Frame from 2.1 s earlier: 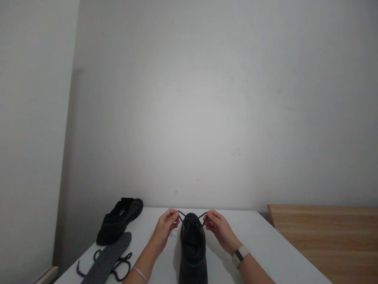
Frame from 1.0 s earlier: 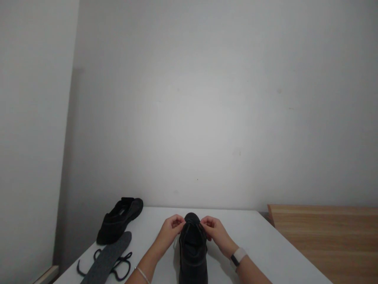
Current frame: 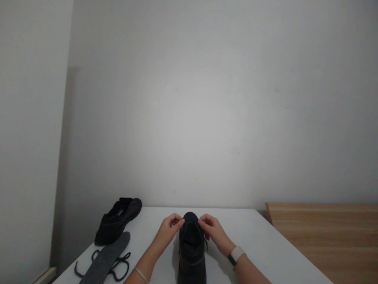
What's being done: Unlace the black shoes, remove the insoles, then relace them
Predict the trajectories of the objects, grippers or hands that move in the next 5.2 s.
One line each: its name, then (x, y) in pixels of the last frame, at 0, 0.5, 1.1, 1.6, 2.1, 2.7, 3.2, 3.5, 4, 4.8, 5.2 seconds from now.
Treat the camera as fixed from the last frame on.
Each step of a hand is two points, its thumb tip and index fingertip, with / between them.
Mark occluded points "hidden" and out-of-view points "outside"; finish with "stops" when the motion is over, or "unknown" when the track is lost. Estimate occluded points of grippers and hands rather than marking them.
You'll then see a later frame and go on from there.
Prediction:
left hand: (185, 220)/(182, 225) (186, 220)/(181, 226) (187, 221)/(181, 227) (186, 221)/(181, 228) (185, 219)/(180, 227) (176, 213)/(175, 221) (175, 212)/(175, 218) (173, 210)/(172, 216) (185, 221)/(182, 224) stops
right hand: (197, 220)/(200, 225) (198, 219)/(202, 225) (198, 219)/(203, 226) (199, 218)/(202, 225) (200, 217)/(203, 224) (209, 207)/(210, 217) (216, 204)/(219, 218) (210, 207)/(211, 221) (198, 221)/(198, 223) stops

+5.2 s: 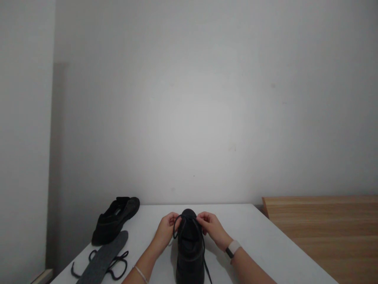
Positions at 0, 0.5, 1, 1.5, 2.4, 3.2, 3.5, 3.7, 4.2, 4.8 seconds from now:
left hand: (184, 218)/(183, 221) (184, 218)/(180, 220) (183, 217)/(180, 220) (182, 215)/(179, 220) (183, 216)/(178, 223) (183, 216)/(179, 221) (177, 211)/(172, 221) (172, 209)/(168, 218) (165, 206)/(165, 213) (182, 216)/(179, 220)
right hand: (195, 217)/(197, 222) (196, 214)/(199, 220) (196, 215)/(198, 220) (197, 215)/(200, 219) (197, 215)/(201, 221) (198, 214)/(200, 221) (204, 208)/(208, 217) (206, 206)/(210, 216) (207, 204)/(210, 214) (200, 211)/(203, 219)

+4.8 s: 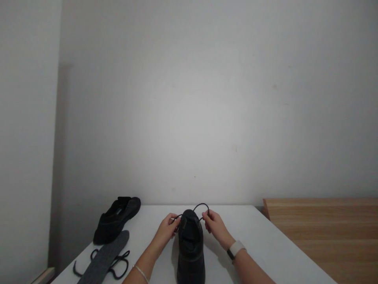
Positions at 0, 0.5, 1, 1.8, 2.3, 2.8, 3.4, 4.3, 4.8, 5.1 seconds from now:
left hand: (183, 217)/(179, 220) (181, 219)/(179, 223) (165, 209)/(164, 211) (188, 223)/(187, 221) (188, 223)/(188, 223) (187, 222)/(188, 223) (186, 220)/(186, 222) (178, 211)/(179, 214) (167, 206)/(169, 205) (168, 206)/(171, 210)
right hand: (201, 212)/(204, 220) (208, 206)/(210, 215) (212, 205)/(213, 215) (210, 205)/(208, 215) (212, 206)/(212, 217) (208, 207)/(208, 218) (206, 206)/(203, 216) (216, 204)/(218, 209) (218, 203)/(218, 202) (204, 217)/(199, 208)

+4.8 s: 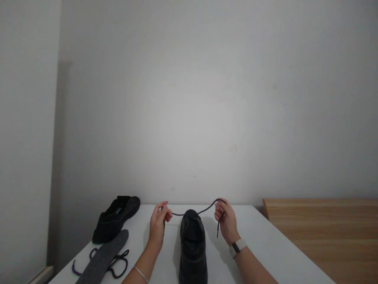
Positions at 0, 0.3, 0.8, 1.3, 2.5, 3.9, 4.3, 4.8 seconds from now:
black shoelace: (193, 214) (191, 216) (194, 215) (196, 218) (194, 216) (191, 204) (189, 208) (184, 219)
left hand: (167, 205)/(169, 204) (168, 205)/(171, 209) (170, 208)/(170, 219) (184, 217)/(183, 217) (184, 215)/(184, 215) (163, 204)/(162, 207) (148, 204)/(157, 205) (145, 204)/(150, 202)
right hand: (218, 202)/(218, 202) (204, 217)/(199, 207) (221, 213)/(207, 199) (202, 213)/(202, 213) (200, 213)/(200, 215) (217, 201)/(218, 206) (226, 199)/(219, 204) (223, 201)/(221, 202)

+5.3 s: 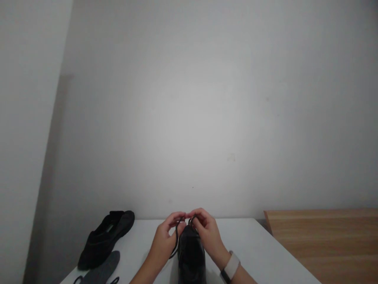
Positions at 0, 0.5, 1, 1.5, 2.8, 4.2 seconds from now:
black shoe: (191, 261) (191, 261) (191, 269) (189, 278) (190, 282) (188, 283)
black shoelace: (179, 230) (164, 248) (123, 270) outside stops
left hand: (183, 221)/(184, 215) (162, 225)/(164, 223) (105, 261)/(115, 261) (177, 254)/(187, 237) (191, 229)/(189, 234) (190, 229)/(186, 237)
right hand: (192, 215)/(191, 216) (184, 230)/(178, 223) (191, 275)/(189, 236) (195, 253)/(191, 239) unknown

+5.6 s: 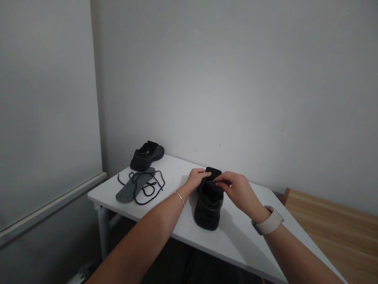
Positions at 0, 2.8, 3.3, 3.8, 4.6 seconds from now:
black shoe: (209, 203) (165, 160) (162, 164) stops
right hand: (219, 183)/(213, 183) (156, 159)/(160, 160) (152, 166)/(156, 160) (201, 183)/(196, 182) (203, 184)/(196, 185)

